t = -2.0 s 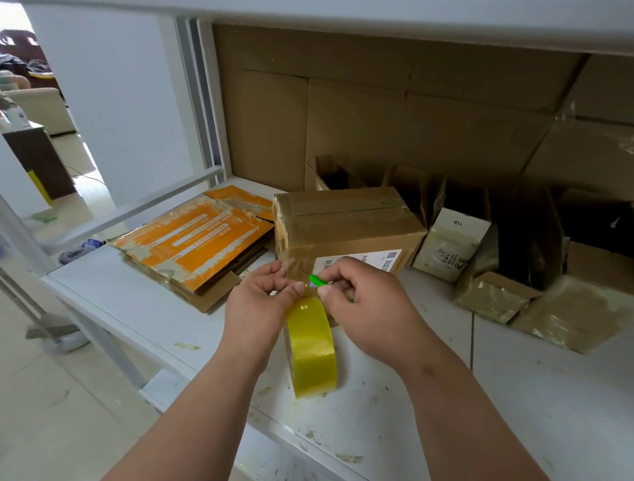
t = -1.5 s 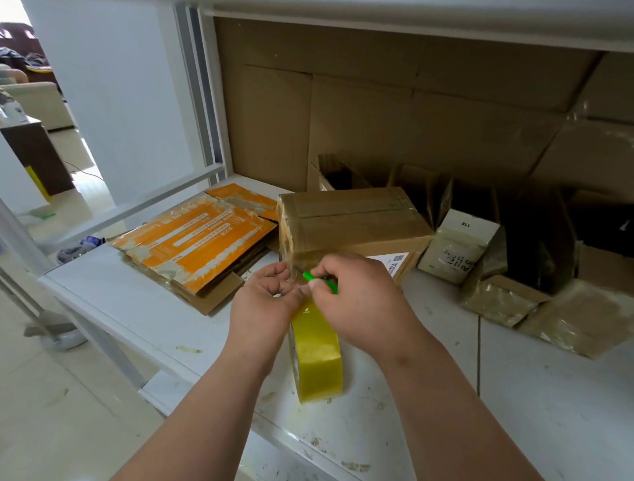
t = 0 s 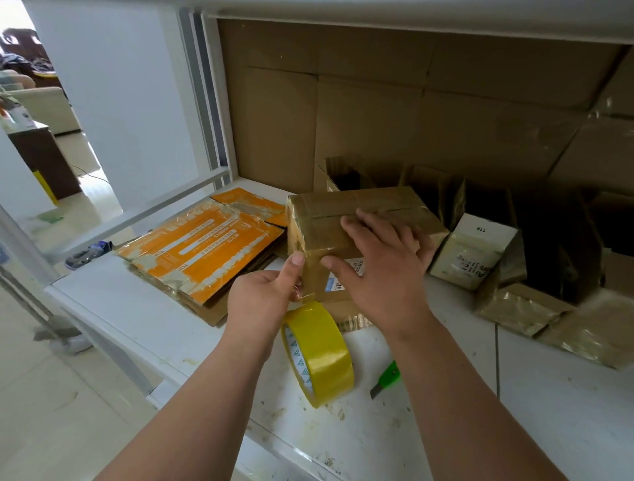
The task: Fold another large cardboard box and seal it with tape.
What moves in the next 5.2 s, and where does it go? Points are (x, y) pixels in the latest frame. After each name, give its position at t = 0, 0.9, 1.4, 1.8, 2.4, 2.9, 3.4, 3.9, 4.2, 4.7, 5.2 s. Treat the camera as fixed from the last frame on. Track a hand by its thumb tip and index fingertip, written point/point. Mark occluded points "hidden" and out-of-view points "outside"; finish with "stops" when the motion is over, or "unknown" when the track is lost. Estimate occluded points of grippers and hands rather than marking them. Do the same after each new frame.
brown cardboard box: (357, 248) (353, 258) (334, 268) (343, 284) (378, 283) (419, 302) (419, 302) (419, 302) (419, 302) (389, 279) (390, 284)
yellow tape roll: (317, 353) (315, 350) (322, 369) (323, 394) (321, 437) (374, 391) (434, 399) (544, 348) (526, 323) (445, 338) (436, 347)
left hand: (298, 248)/(305, 286) (299, 279)/(310, 281) (314, 302)/(315, 319) (320, 316)/(315, 322) (305, 319)/(310, 332) (314, 285)/(327, 294) (297, 257)/(308, 270) (295, 227)/(287, 231) (287, 230)/(298, 239) (304, 259)/(305, 275) (319, 259)/(334, 278)
right hand: (327, 254)/(344, 223) (391, 249)/(441, 212) (348, 278)/(385, 258) (373, 303)/(407, 254) (399, 283)/(397, 262) (390, 429)/(366, 379) (495, 414)/(436, 367) (542, 301)/(533, 294) (517, 271)/(506, 275) (445, 294)/(445, 302) (421, 300)/(409, 287)

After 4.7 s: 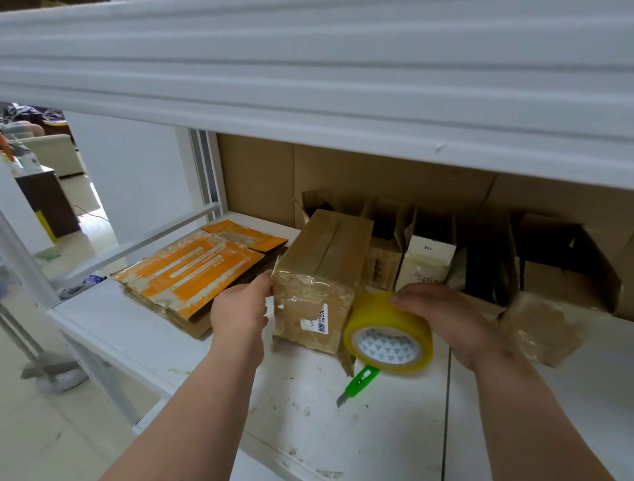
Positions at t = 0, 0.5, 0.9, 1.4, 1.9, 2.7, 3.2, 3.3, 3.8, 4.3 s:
brown cardboard box: (322, 278) (325, 282) (319, 283) (304, 281) (305, 277) (299, 279) (302, 274) (302, 271) (314, 268) (320, 273)
yellow tape roll: (387, 334) (382, 343) (367, 351) (365, 348) (356, 346) (332, 335) (334, 334) (333, 337) (305, 353) (298, 348)
left hand: (271, 273)/(273, 287) (281, 271)/(295, 287) (285, 262)/(271, 292) (266, 285)/(265, 299) (286, 281)/(276, 280) (262, 282)/(263, 269) (305, 300)/(256, 259) (303, 293)/(254, 251) (290, 283)/(277, 251) (294, 289)/(284, 254)
right hand: (386, 297)/(386, 304) (368, 304)/(359, 294) (355, 290)/(359, 317) (332, 283)/(346, 309) (318, 300)/(341, 308) (308, 297)/(340, 310) (329, 301)/(331, 301) (333, 312)/(322, 290) (311, 349)/(312, 312) (301, 366)/(307, 323)

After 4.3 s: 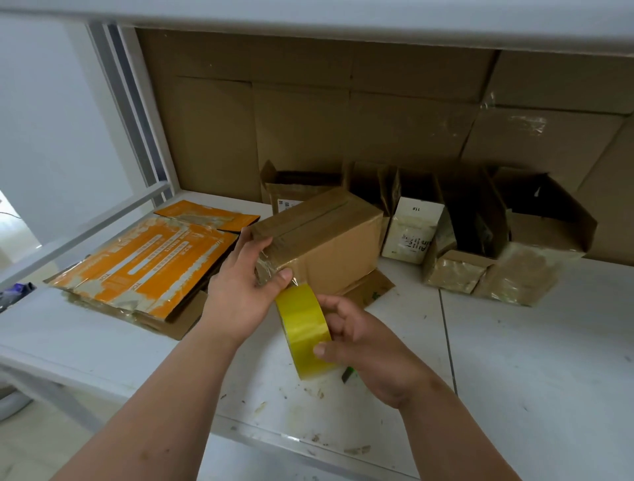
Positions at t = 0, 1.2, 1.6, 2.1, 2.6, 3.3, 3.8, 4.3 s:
brown cardboard box: (319, 248) (333, 245) (333, 245) (333, 245) (333, 245) (333, 245) (333, 245) (323, 242)
green utility knife: (348, 374) (380, 310) (328, 277) (311, 284) (324, 280) (385, 327) stops
left hand: (290, 268)/(270, 232) (303, 287)/(296, 288) (298, 288)/(297, 293) (294, 286)/(298, 292) (292, 284)/(299, 288) (298, 283)/(300, 286) (281, 267)/(255, 257) (290, 269)/(284, 239)
right hand: (315, 351)/(309, 303) (374, 313)/(379, 310) (340, 275)/(321, 268) (323, 275)/(314, 278) (336, 273)/(324, 274) (350, 302)/(345, 290) (307, 285)/(302, 287) (316, 287)/(313, 289)

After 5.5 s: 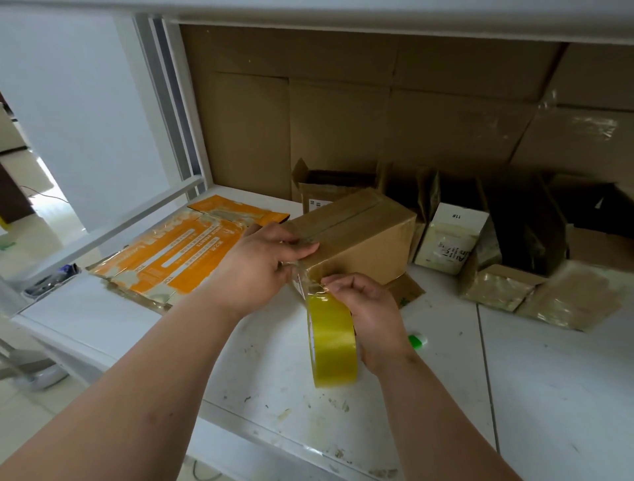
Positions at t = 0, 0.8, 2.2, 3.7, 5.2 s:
yellow tape roll: (332, 338) (336, 345) (329, 342) (332, 337) (465, 396)
left hand: (294, 265)/(314, 238) (349, 320)/(316, 285) (337, 307)/(343, 304) (336, 312)/(341, 304) (463, 344)/(467, 316)
right hand: (327, 288)/(323, 287) (344, 297)/(339, 305) (365, 308)/(363, 298) (335, 346)/(362, 281) (479, 375)/(478, 349)

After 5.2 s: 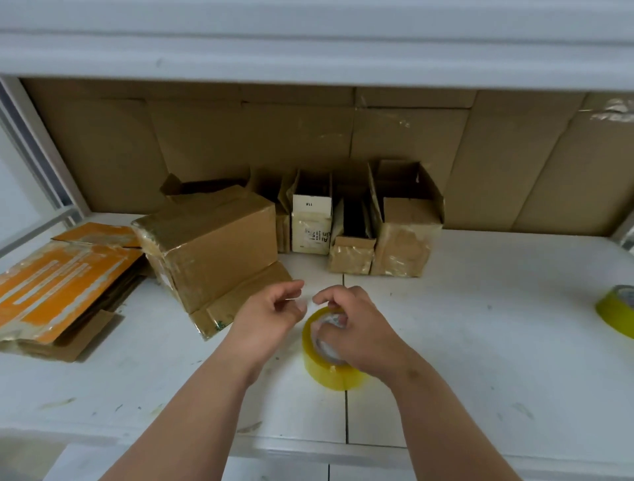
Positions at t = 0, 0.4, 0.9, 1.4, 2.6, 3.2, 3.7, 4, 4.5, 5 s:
brown cardboard box: (211, 253) (211, 253) (211, 253) (211, 253) (213, 250) (184, 257) (313, 230) (422, 287) (550, 334) (573, 274)
left hand: (303, 303)/(305, 281) (287, 305)/(292, 308) (234, 310)/(242, 318) (161, 362)/(170, 367) (186, 276)/(149, 251) (88, 237)/(109, 255) (195, 270)/(214, 228) (323, 292)/(328, 246) (475, 265)/(464, 241) (561, 294)/(538, 270)
right hand: (310, 323)/(308, 303) (304, 316)/(293, 311) (260, 307)/(244, 295) (238, 302)/(238, 278) (266, 240)/(267, 211) (251, 236)/(249, 209) (412, 243)/(389, 213) (502, 345)/(511, 263) outside/(618, 353) (555, 316)/(568, 303)

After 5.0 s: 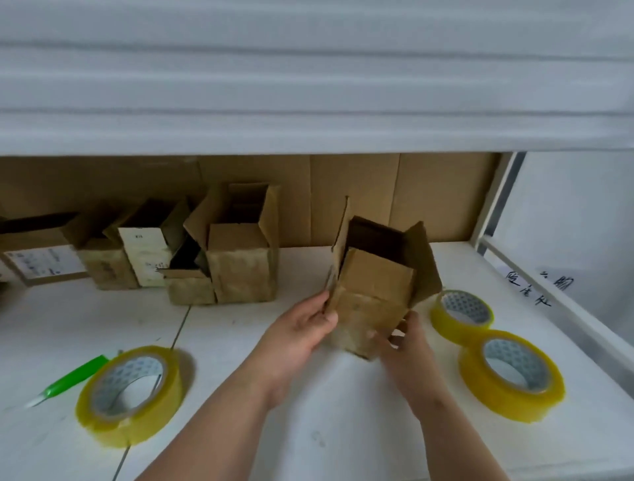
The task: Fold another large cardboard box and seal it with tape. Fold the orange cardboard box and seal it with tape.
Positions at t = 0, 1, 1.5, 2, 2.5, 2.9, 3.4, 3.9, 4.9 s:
brown cardboard box: (376, 288) (306, 246) stops
left hand: (336, 313)/(332, 289) (301, 304)/(287, 266) (82, 366)/(78, 308) outside outside outside outside outside outside
right hand: (367, 331)/(383, 316) (315, 295)/(326, 264) (101, 350)/(131, 302) outside outside outside outside outside outside

